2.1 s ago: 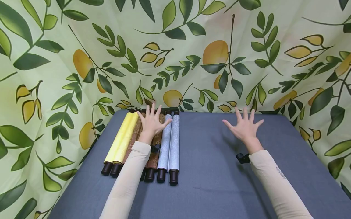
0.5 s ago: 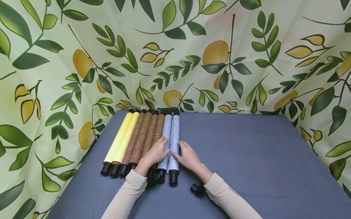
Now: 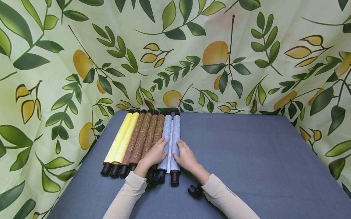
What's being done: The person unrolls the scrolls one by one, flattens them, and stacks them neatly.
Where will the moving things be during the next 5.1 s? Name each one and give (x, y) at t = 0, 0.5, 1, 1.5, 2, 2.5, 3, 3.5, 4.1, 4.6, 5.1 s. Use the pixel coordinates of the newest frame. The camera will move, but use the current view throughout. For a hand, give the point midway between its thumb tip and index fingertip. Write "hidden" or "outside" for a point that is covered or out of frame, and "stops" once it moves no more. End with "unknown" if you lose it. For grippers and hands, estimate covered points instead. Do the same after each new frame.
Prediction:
light blue scroll with black ends: (171, 144) (172, 144) (173, 144) (174, 144) (175, 144) (176, 144) (186, 145) (194, 144) stops
left hand: (169, 147) (170, 150) (171, 152) (171, 153) (172, 153) (173, 152) (184, 153) (194, 152) (189, 152) stops
right hand: (176, 149) (177, 150) (180, 151) (182, 151) (181, 152) (182, 153) (192, 153) (203, 153) (207, 153) (210, 151) (215, 151)

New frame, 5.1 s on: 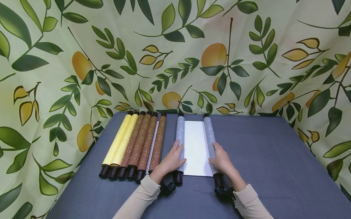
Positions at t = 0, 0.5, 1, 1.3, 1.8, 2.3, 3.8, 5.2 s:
light blue scroll with black ends: (195, 146) (197, 146) (198, 146) (199, 146) (200, 146) (209, 147) stops
left hand: (186, 153) (184, 153) (183, 153) (184, 153) (184, 152) (192, 152) (183, 149) (178, 147)
right hand: (215, 152) (221, 153) (224, 151) (225, 150) (228, 149) (238, 149) (243, 148) (251, 148)

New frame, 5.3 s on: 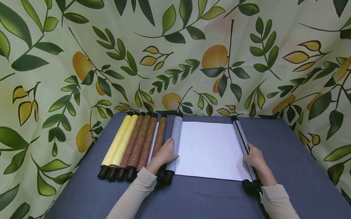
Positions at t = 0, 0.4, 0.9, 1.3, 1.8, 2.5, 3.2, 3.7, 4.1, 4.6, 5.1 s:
light blue scroll with black ends: (208, 148) (212, 149) (221, 149) (222, 150) (222, 150) (222, 150) (226, 150) (226, 151) (225, 151) stops
left hand: (178, 148) (180, 148) (190, 149) (191, 150) (188, 150) (185, 149) (188, 151) (185, 150) (184, 150) (180, 150) (179, 149)

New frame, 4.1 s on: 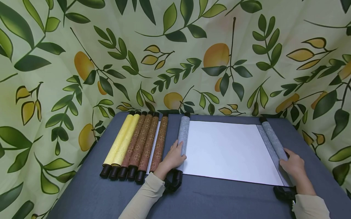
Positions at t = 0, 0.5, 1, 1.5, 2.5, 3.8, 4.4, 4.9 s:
left hand: (186, 149) (181, 149) (180, 148) (177, 149) (175, 148) (172, 148) (164, 140) (155, 138)

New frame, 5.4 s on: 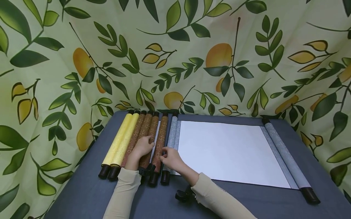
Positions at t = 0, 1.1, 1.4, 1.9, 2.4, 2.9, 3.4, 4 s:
brown gold-patterned scroll: (154, 144) (155, 143) (157, 143) (160, 139) (169, 132) (184, 122) (199, 121) (203, 120)
left hand: (153, 140) (154, 143) (153, 144) (156, 141) (164, 135) (180, 128) (194, 126) (198, 127)
right hand: (162, 154) (158, 151) (160, 150) (166, 147) (176, 145) (192, 140) (205, 138) (206, 134)

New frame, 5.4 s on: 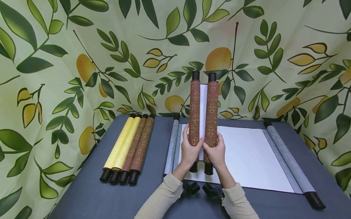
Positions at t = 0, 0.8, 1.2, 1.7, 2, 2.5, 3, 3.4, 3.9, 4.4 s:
right hand: (209, 137) (214, 135) (216, 134) (214, 137) (219, 137) (221, 135) (226, 134) stops

